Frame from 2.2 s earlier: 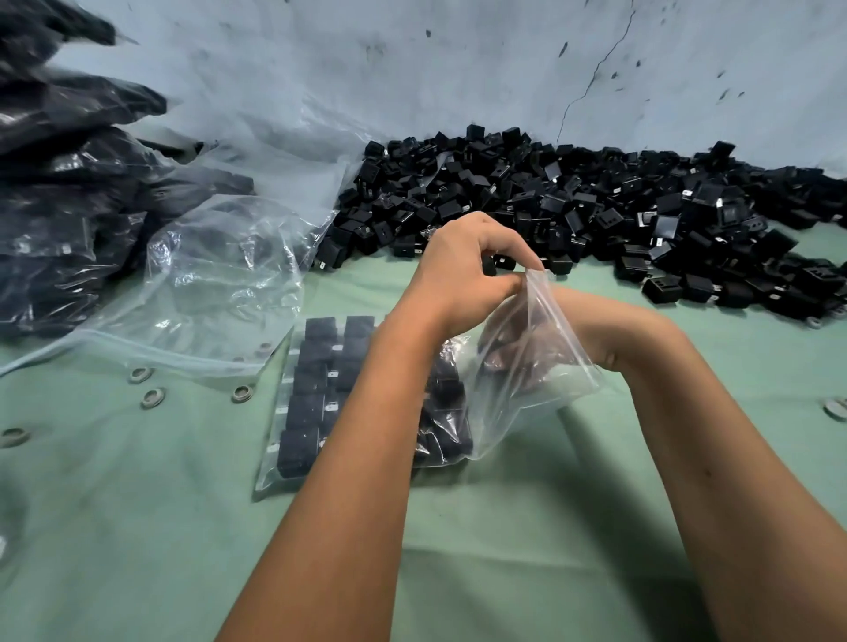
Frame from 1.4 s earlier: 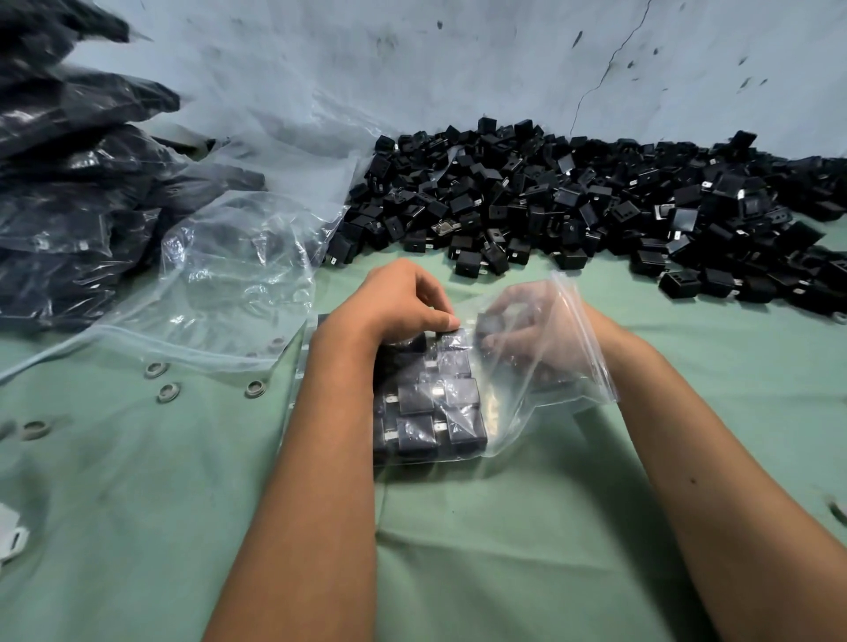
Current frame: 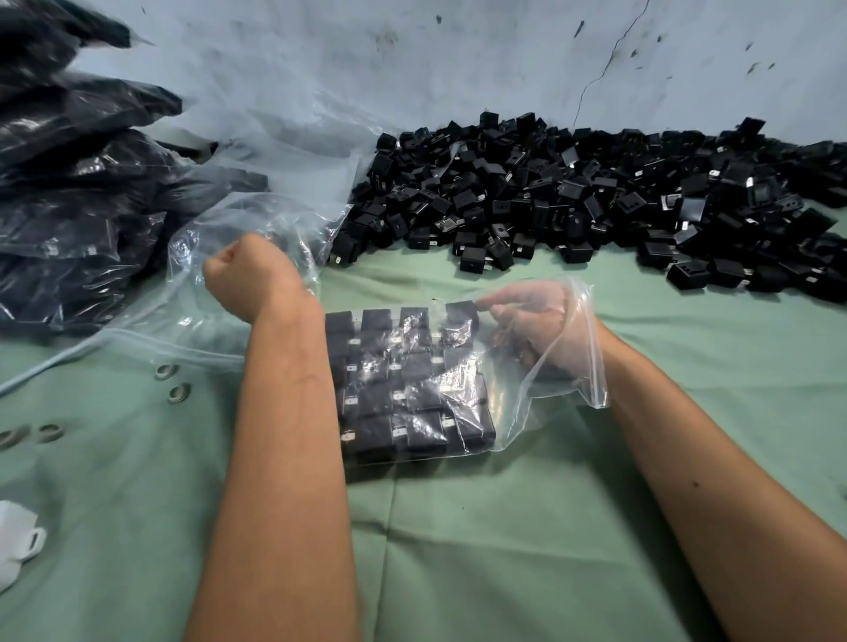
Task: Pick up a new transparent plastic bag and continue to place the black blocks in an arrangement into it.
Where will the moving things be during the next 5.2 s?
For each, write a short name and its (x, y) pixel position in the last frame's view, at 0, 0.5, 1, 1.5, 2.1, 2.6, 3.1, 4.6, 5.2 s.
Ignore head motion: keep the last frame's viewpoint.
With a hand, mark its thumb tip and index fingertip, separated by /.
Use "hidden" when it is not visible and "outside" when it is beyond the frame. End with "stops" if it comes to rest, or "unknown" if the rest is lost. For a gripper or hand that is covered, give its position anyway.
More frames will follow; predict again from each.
black charger block: hidden hidden hidden hidden hidden (503, 257) (503, 256) (549, 356) (514, 409)
left hand: (254, 257)/(260, 246) (310, 257)/(310, 262) (296, 311)/(305, 306) (306, 302)/(315, 290) (404, 281)/(414, 284) (413, 298)/(411, 294) (468, 281)/(471, 284) (558, 317)/(579, 299) (563, 310)/(590, 297)
right hand: (498, 309)/(483, 312) (487, 317)/(481, 328) (480, 318)/(483, 322) (475, 319)/(480, 326) (479, 304)/(471, 306) (518, 339)/(512, 346) (504, 272)/(481, 242) (553, 376)/(533, 358) (523, 408)/(498, 398)

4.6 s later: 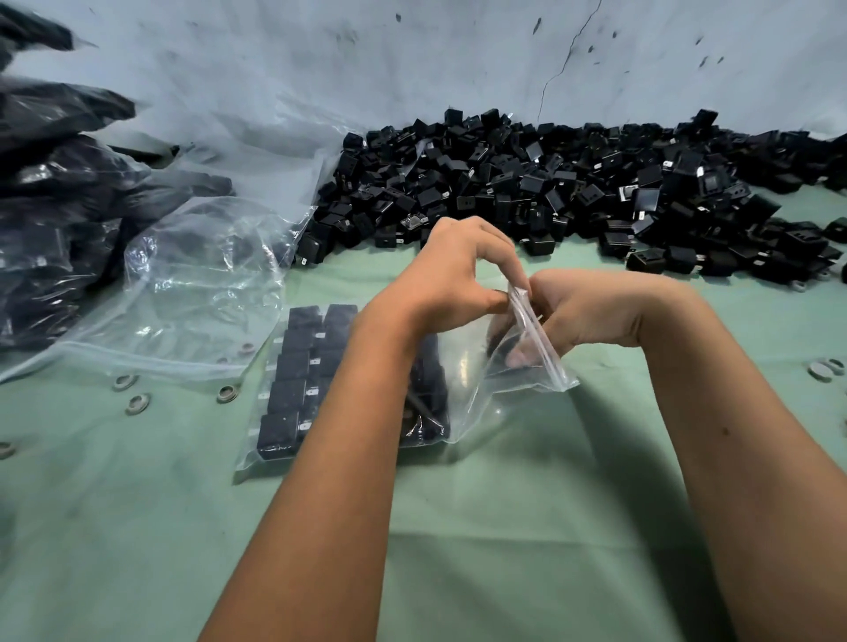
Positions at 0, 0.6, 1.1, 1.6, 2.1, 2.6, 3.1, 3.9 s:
black charger block: (510, 347) (476, 400) (468, 410) (478, 410) stops
black charger block: hidden hidden hidden (429, 248) (440, 251) (463, 292) (493, 347) (467, 383)
left hand: (516, 308)/(534, 290) (519, 302)/(542, 287) (516, 304)/(537, 288) (520, 323)/(529, 308) (510, 351)/(528, 343) (505, 337)/(515, 323) (508, 312)/(519, 291) (515, 319)/(529, 296)
right hand: (515, 366)/(495, 350) (485, 399)/(461, 391) (493, 406)/(471, 397) (535, 324)/(540, 338) (455, 266)/(422, 246) (531, 234)/(555, 246) (498, 375)/(477, 357) (473, 386)/(463, 377)

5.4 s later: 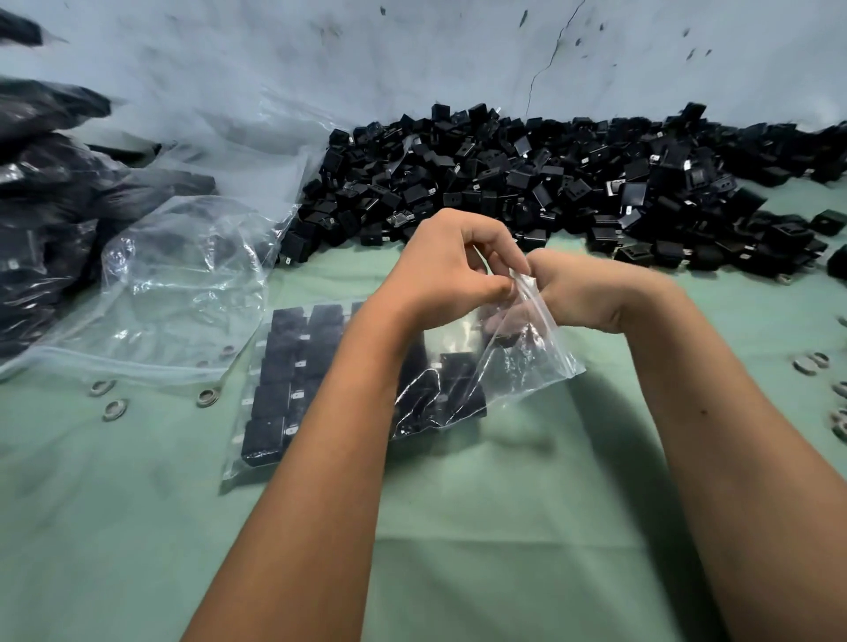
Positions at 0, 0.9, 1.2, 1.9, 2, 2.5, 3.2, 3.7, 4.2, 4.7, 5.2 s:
black charger block: (492, 318) (453, 344) stops
black charger block: hidden (531, 242) (531, 242) (540, 256) (532, 259) (508, 307) (473, 319) (445, 317) stops
black charger block: hidden hidden hidden hidden hidden hidden hidden (468, 262) (468, 262) (469, 262) (481, 282)
left hand: (500, 293)/(519, 279) (497, 299)/(518, 282) (501, 312)/(517, 299) (504, 312)/(516, 297) (501, 307)/(510, 291) (491, 294)/(503, 276) (487, 291)/(491, 269) (400, 277)/(409, 273) (426, 272)/(427, 271) (457, 296)/(454, 285) (475, 299)/(517, 275)
right hand: (492, 332)/(493, 324) (460, 339)/(461, 328) (558, 261)/(551, 263) (522, 263)/(528, 254) (518, 258)/(532, 241) (511, 329)/(497, 320) (467, 329)/(463, 317) (454, 324)/(456, 331) (534, 284)/(533, 297) (477, 273)/(449, 252) (519, 266)/(528, 244)

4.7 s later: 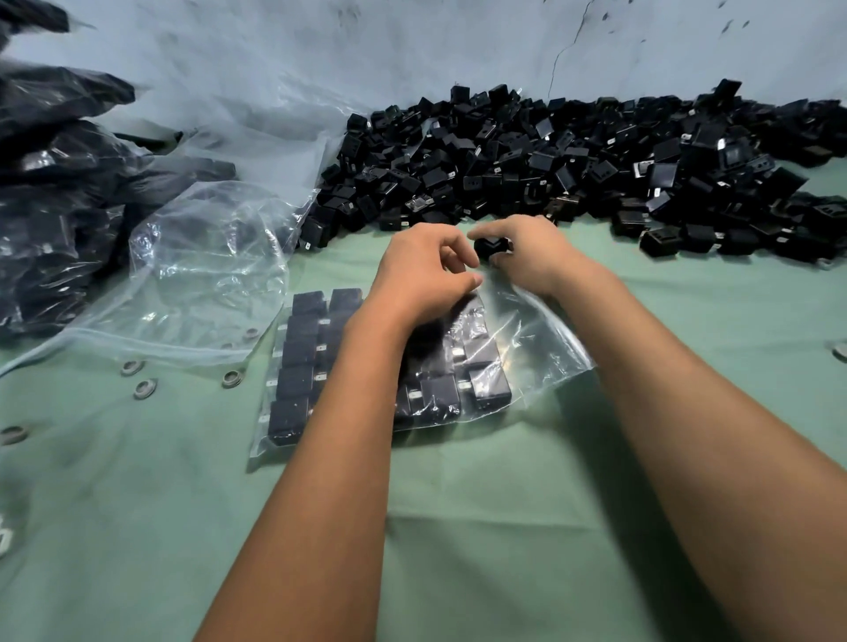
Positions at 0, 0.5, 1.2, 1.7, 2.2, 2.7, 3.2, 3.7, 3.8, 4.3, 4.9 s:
black charger block: (490, 246) (502, 263) (529, 298) (511, 300) (489, 293) (482, 284) (461, 274) (444, 280) stops
left hand: (478, 280)/(475, 269) (496, 283)/(540, 259) (507, 272)/(519, 264) (471, 258)/(469, 257) (464, 289)/(450, 292) (466, 289)/(447, 293) (425, 264)/(449, 257) (397, 267)/(426, 266) (413, 263)/(434, 265) (434, 268)/(441, 271) (523, 276)/(496, 251)
right hand: (497, 258)/(469, 237) (542, 249)/(551, 227) (512, 319)/(505, 299) (502, 307)/(534, 307) (487, 300)/(501, 288) (484, 288)/(486, 289) (489, 293)/(472, 288) (493, 282)/(479, 294) (501, 283)/(476, 283) (501, 307)/(495, 308) (568, 233)/(551, 216)

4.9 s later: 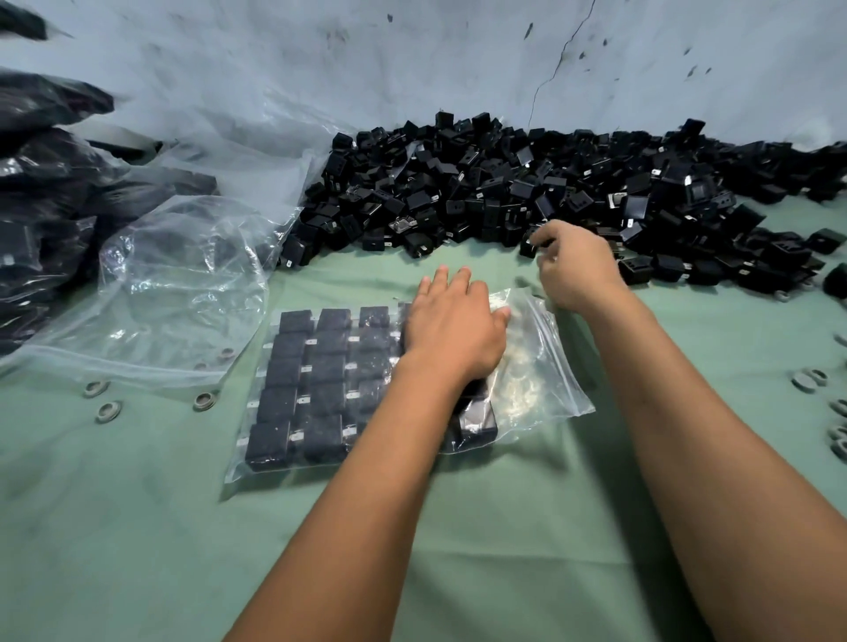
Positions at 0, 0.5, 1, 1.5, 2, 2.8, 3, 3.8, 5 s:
clear zip bag with rows of black blocks: (404, 380) (404, 380) (408, 381) (416, 378) (411, 380) (411, 372) (405, 365) (378, 353) (364, 358)
black charger block: (532, 245) (560, 251) (535, 331) (530, 390) (520, 407) (508, 401) (508, 401) (468, 393) (469, 396)
left hand: (504, 302)/(477, 275) (508, 311)/(554, 298) (478, 312)/(491, 307) (505, 304)/(519, 295) (446, 275)/(455, 262) (256, 323)/(259, 324) (251, 317)/(251, 312) (374, 270)/(369, 265) (464, 291)/(439, 272)
right hand: (547, 260)/(531, 243) (541, 255)/(567, 252) (500, 314)/(515, 320) (509, 372)/(494, 367) (504, 394)/(492, 376) (471, 351)/(487, 366) (460, 323)/(465, 337) (462, 389)/(462, 374) (491, 344)/(486, 348)

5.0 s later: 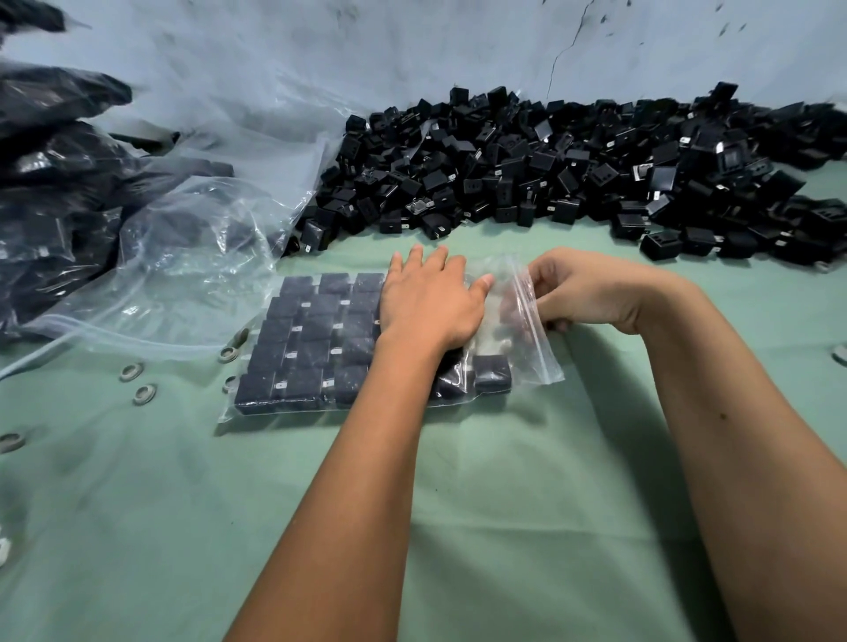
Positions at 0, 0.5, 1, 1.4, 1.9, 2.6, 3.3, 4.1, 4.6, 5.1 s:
crumpled empty clear plastic bag: (185, 267) (185, 267) (185, 267) (185, 267) (185, 267) (185, 267) (185, 267) (156, 266) (154, 262) (171, 263)
black charger block: hidden hidden (458, 214) (558, 288) (494, 331) (490, 339) stops
left hand: (485, 270)/(458, 252) (483, 276)/(463, 260) (478, 278)/(459, 264) (492, 271)/(514, 239) (491, 270)/(499, 254) (500, 262)/(506, 249) (310, 265)/(323, 248) (252, 277)/(222, 258) (279, 284)/(249, 264) (353, 238)/(354, 214)
right hand: (513, 323)/(508, 326) (429, 235)/(403, 222) (461, 223)/(442, 213) (540, 286)/(525, 282) (495, 327)/(495, 317) (486, 333)/(496, 337) (429, 215)/(423, 227) (227, 250)/(239, 227) (356, 241)/(334, 233) (462, 145)/(502, 171)

